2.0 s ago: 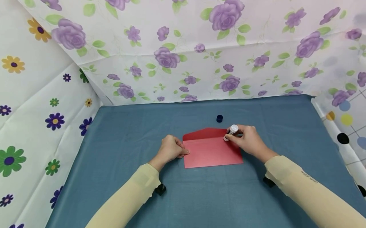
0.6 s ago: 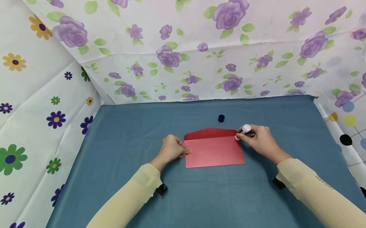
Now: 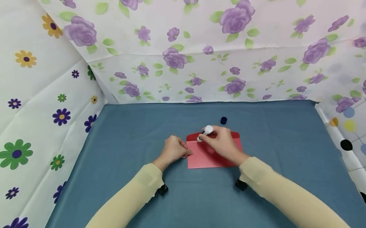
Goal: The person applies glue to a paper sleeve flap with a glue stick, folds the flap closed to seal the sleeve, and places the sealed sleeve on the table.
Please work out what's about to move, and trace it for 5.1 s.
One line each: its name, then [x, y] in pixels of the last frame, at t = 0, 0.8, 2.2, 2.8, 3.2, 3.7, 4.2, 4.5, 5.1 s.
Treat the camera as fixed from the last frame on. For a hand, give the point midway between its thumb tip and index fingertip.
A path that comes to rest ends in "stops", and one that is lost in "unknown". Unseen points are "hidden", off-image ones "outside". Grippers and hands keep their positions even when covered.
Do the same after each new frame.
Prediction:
glue stick: [205, 134] [190, 137] [201, 137] [204, 136] [206, 137] [209, 136] [214, 135] [220, 136] [226, 135]
right hand: [199, 133] [185, 140] [195, 139] [198, 138] [200, 138] [202, 139] [208, 139] [213, 138] [219, 137]

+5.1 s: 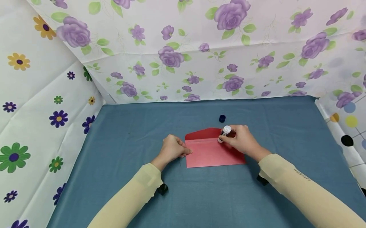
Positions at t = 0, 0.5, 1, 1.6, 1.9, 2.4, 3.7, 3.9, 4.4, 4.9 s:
glue stick: [224, 134] [230, 134] [237, 133] [241, 133] [242, 132] [246, 131] [258, 119] [259, 121] [257, 124] [259, 124]
left hand: [187, 150] [187, 150] [187, 150] [187, 149] [187, 149] [187, 150] [178, 149] [179, 146] [179, 133] [182, 128]
right hand: [217, 136] [223, 135] [229, 135] [233, 134] [235, 134] [238, 131] [252, 117] [254, 119] [254, 122] [257, 122]

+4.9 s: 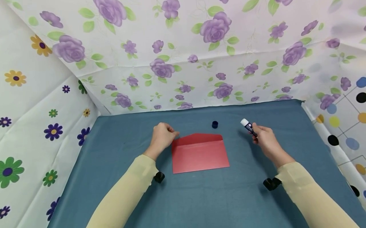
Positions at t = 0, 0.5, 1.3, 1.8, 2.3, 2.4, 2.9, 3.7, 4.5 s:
glue stick: [249, 128] [248, 125] [231, 131] [225, 131] [221, 129] stops
left hand: [176, 134] [178, 132] [218, 124] [223, 126] [218, 124] stops
right hand: [247, 126] [243, 124] [224, 129] [218, 130] [216, 138] [215, 138] [215, 137] [216, 135] [216, 134]

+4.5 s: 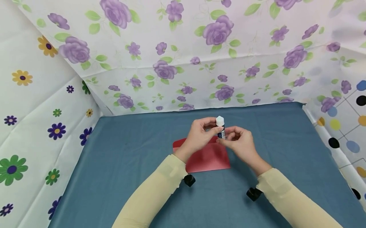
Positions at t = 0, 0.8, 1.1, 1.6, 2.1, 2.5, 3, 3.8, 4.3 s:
glue stick: [221, 129] [221, 129] [223, 130] [225, 128] [238, 129] [240, 130] [240, 131] [234, 131] [230, 132]
dark blue glue stick cap: [216, 126] [216, 126] [216, 126] [216, 126] [216, 126] [218, 125] [218, 126] [211, 118] [208, 114]
left hand: [219, 125] [219, 125] [220, 126] [221, 125] [213, 115] [219, 122] [215, 129] [212, 118] [210, 114]
right hand: [218, 135] [216, 134] [217, 136] [221, 132] [233, 132] [236, 134] [236, 134] [230, 135] [226, 134]

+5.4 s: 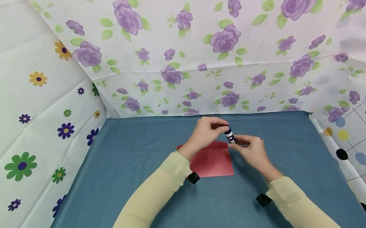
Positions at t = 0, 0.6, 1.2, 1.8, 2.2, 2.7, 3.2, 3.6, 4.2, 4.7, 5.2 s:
glue stick: [231, 138] [231, 139] [233, 133] [251, 129] [257, 132] stops
dark blue glue stick cap: [227, 130] [229, 133] [231, 127] [255, 122] [260, 127] stops
left hand: [226, 127] [228, 130] [229, 124] [196, 118] [184, 123] [183, 127] [181, 128] [178, 127] [185, 131] [192, 133] [200, 139]
right hand: [226, 139] [226, 139] [227, 134] [244, 131] [251, 134] [251, 135] [250, 136] [256, 139] [237, 151] [232, 153] [233, 153]

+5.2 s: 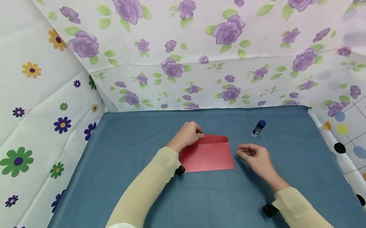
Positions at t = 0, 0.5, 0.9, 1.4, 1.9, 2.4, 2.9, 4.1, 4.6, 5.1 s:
left hand: [201, 134] [202, 135] [202, 141] [205, 148] [202, 147] [203, 147] [210, 148] [198, 147] stops

